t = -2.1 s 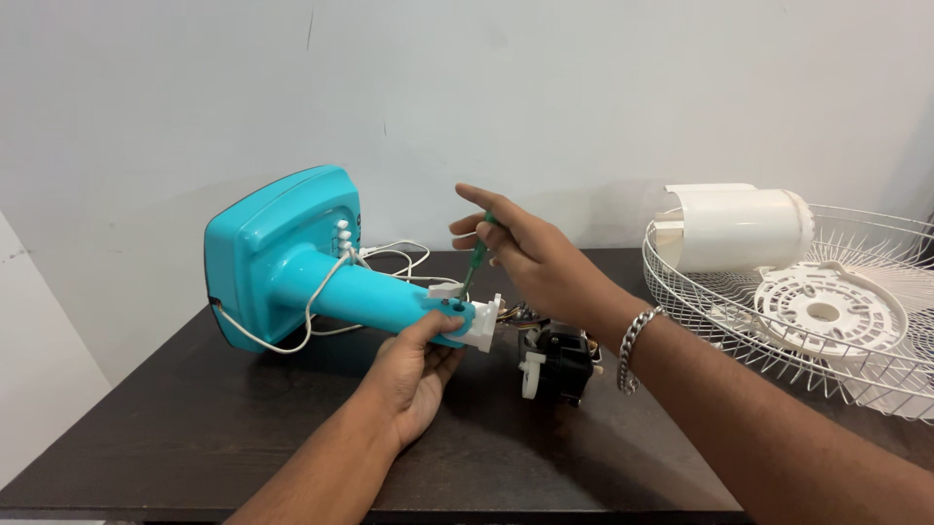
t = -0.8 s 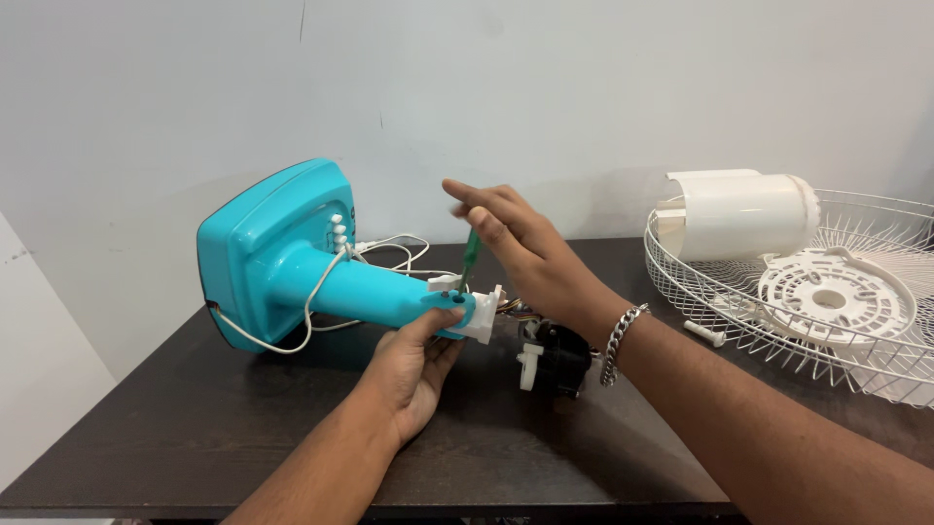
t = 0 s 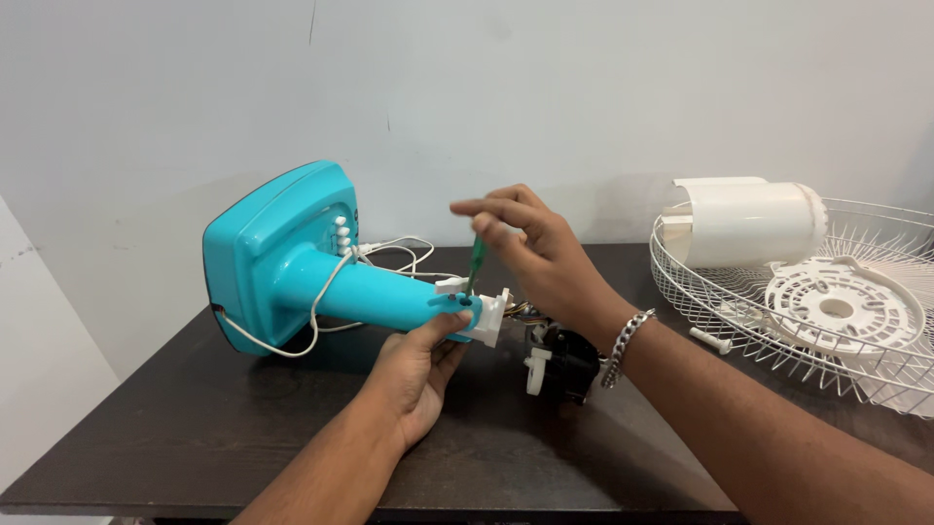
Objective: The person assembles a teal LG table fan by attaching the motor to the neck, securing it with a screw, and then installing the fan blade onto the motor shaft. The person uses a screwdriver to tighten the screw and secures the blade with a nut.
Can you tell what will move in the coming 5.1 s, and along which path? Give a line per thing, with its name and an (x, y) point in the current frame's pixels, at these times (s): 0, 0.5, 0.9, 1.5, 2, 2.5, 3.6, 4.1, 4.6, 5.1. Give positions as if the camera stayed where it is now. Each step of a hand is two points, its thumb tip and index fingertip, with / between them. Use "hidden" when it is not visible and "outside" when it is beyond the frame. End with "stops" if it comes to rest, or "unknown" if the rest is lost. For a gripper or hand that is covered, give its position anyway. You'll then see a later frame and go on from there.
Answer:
teal fan base with neck: (309, 273) (297, 275) (288, 277) (291, 273) (290, 275) (298, 273) stops
right hand: (474, 235)/(455, 217) (484, 231)/(455, 209) (474, 242)/(450, 208) (473, 240)/(454, 212) (474, 246)/(462, 173) (485, 228)/(454, 186) (457, 248)/(440, 213) (470, 227)/(456, 212) (477, 247)/(455, 214) (488, 252)/(487, 234)

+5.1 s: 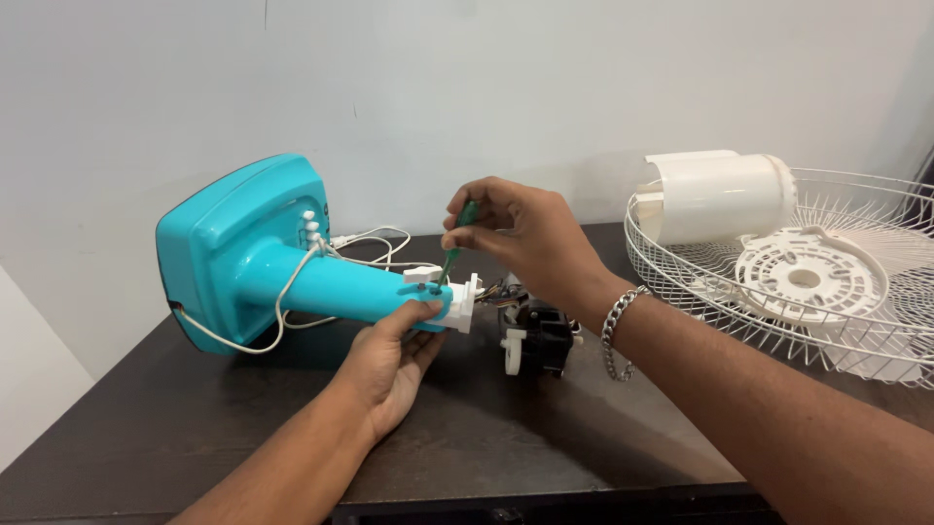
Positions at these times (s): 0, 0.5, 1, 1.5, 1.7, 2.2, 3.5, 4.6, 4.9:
green screwdriver: (454, 246) (442, 246) (439, 241) (442, 240) (438, 240) (451, 174) (435, 245) (434, 269) (442, 269)
right hand: (458, 237)/(456, 219) (454, 246)/(421, 203) (438, 235)/(428, 209) (438, 222)/(442, 204) (432, 222)/(441, 201) (435, 199)/(426, 187) (419, 301)/(438, 269) (418, 292)/(426, 270) (431, 312)/(444, 283)

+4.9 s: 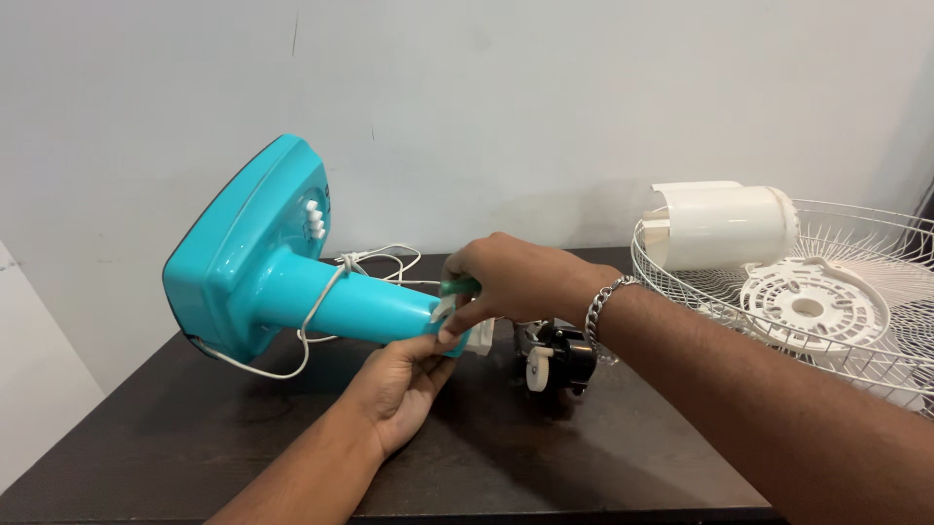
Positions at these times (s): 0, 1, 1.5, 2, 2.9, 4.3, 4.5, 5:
teal fan base with neck: (280, 277) (293, 289) (289, 296) (267, 273) (258, 277) (230, 280) (220, 288) (199, 308)
green screwdriver: (457, 287) (594, 297) hidden hidden (671, 361) stops
black and silver fan motor: (558, 356) (551, 340) (551, 341) (551, 341) (541, 356) (526, 319) (524, 321) (518, 325)
left hand: (450, 333)/(450, 323) (447, 327)/(452, 320) (454, 337)/(464, 341) (442, 283)/(428, 270) (462, 288)/(431, 316) (395, 385)/(402, 320) (392, 367)/(404, 316) (396, 325)/(408, 278)
right hand: (444, 328)/(457, 299) (557, 290)/(579, 308) (638, 344)/(610, 333) (591, 287)/(606, 335) (541, 339)/(569, 333) (520, 377)/(531, 269) (522, 383)/(530, 273) (519, 382)/(524, 281)

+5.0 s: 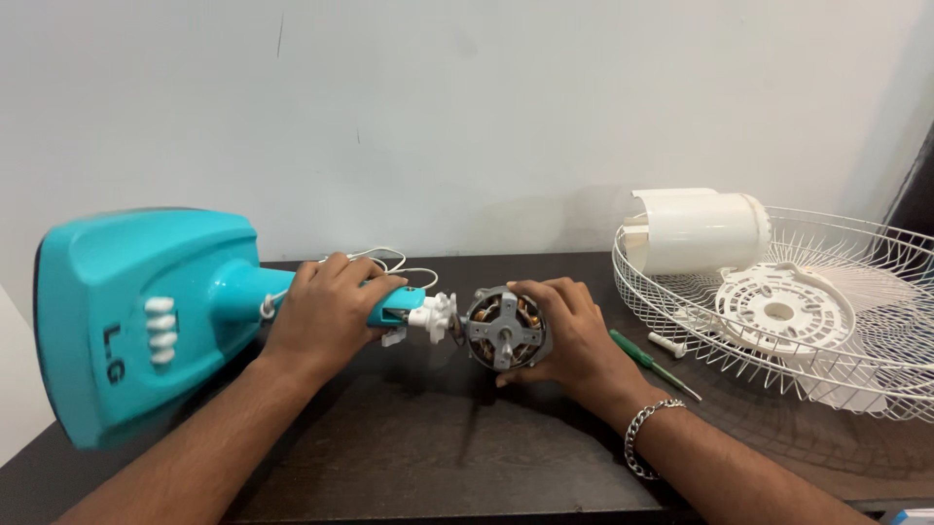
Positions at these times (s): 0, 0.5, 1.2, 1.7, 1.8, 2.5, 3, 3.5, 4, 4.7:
black and silver fan motor: (505, 330) (503, 325) (501, 321) (499, 320) (499, 321) (491, 301) (487, 299) (493, 299) (490, 296) (493, 312)
round white perforated motor cover plate: (782, 309) (782, 309) (782, 309) (782, 309) (782, 309) (782, 309) (768, 314) (674, 155) (495, 265) (493, 281)
left hand: (384, 328)/(396, 282) (443, 360)/(454, 265) (446, 340)/(442, 314) (495, 383)/(490, 270) (495, 382)/(490, 266) (502, 358)/(481, 265) (500, 357)/(476, 264) (508, 357)/(476, 267) (507, 338)/(473, 269) (420, 368)/(429, 231)
right hand: (505, 386)/(512, 287) (504, 374)/(522, 285) (504, 373)/(527, 287) (509, 368)/(532, 280) (509, 368)/(534, 279) (690, 236)/(708, 209) (789, 324)/(819, 326) (718, 195)/(728, 174) (508, 345)/(511, 285) (498, 266)/(504, 261)

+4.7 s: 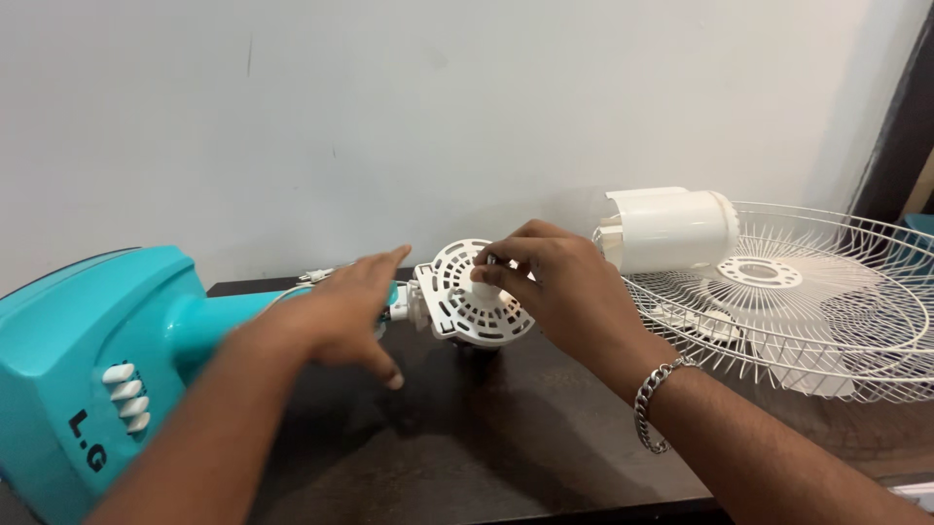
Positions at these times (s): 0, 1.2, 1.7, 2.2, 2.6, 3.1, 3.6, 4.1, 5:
left hand: (408, 381)/(410, 242) (500, 327)/(480, 267) (498, 319)/(477, 277) (501, 318)/(473, 278) (499, 319)/(475, 281) (501, 321)/(475, 281) (504, 320)/(482, 275) (495, 304)/(483, 278) (504, 303)/(491, 266)

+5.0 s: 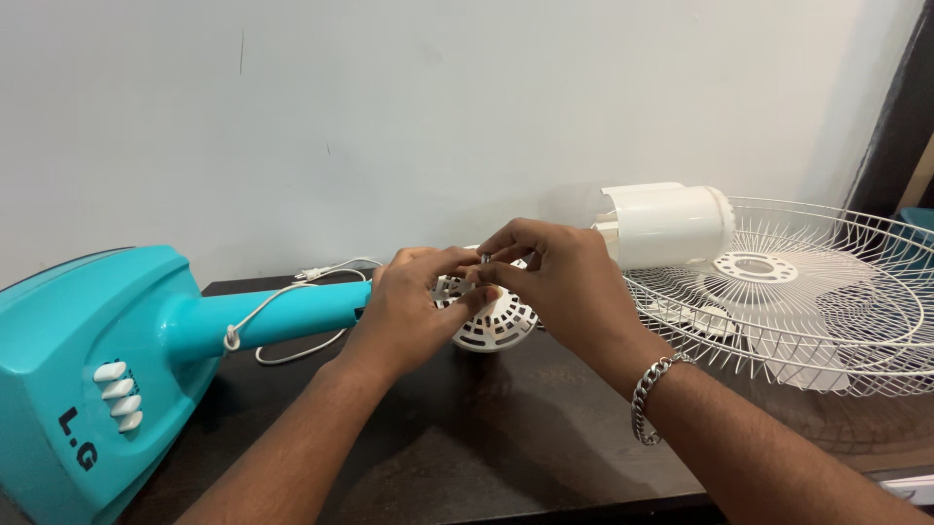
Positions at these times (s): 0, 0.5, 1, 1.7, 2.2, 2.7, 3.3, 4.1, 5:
left hand: (500, 300)/(487, 263) (497, 295)/(480, 271) (498, 297)/(481, 276) (502, 314)/(467, 251) (501, 321)/(455, 236) (498, 323)/(457, 237) (496, 320)/(444, 235) (489, 321)/(437, 236) (472, 310)/(460, 269)

